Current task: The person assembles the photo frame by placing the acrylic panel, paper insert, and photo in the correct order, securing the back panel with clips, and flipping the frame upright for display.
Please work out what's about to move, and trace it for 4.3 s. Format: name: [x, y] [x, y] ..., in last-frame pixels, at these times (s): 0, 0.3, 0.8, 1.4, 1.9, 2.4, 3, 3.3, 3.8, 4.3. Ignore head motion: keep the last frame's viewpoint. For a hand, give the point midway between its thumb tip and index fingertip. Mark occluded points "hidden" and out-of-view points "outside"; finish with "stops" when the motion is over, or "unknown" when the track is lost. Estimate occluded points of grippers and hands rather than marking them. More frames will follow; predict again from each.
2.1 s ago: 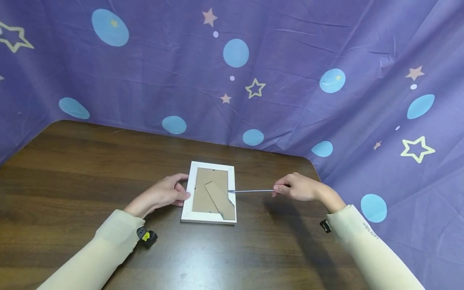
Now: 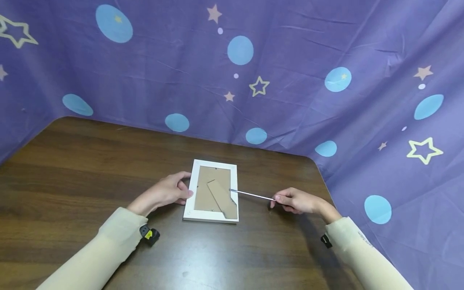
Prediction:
screwdriver with black and yellow handle: [273, 200] [273, 195] [267, 185] [275, 180] [277, 175] [276, 177] [275, 181] [273, 179] [276, 181] [276, 181]
right hand: [268, 202] [269, 198] [263, 188] [270, 182] [271, 179] [271, 180] [271, 182] [267, 176] [233, 183] [224, 192]

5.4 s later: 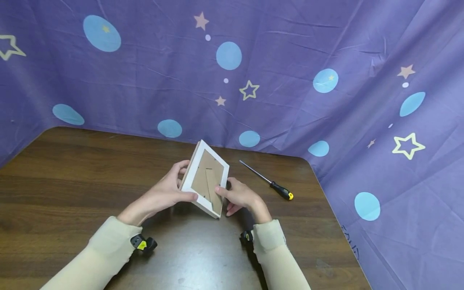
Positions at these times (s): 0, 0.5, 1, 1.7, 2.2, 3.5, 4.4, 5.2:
white photo frame: [206, 179] [207, 175] [208, 174] [213, 172] [222, 177] [215, 185] [209, 185] [205, 186]
left hand: [188, 178] [195, 179] [196, 178] [203, 183] [210, 194] [194, 194] [185, 199] [181, 199]
right hand: [214, 185] [211, 183] [210, 183] [228, 158] [232, 155] [231, 164] [225, 173] [221, 180]

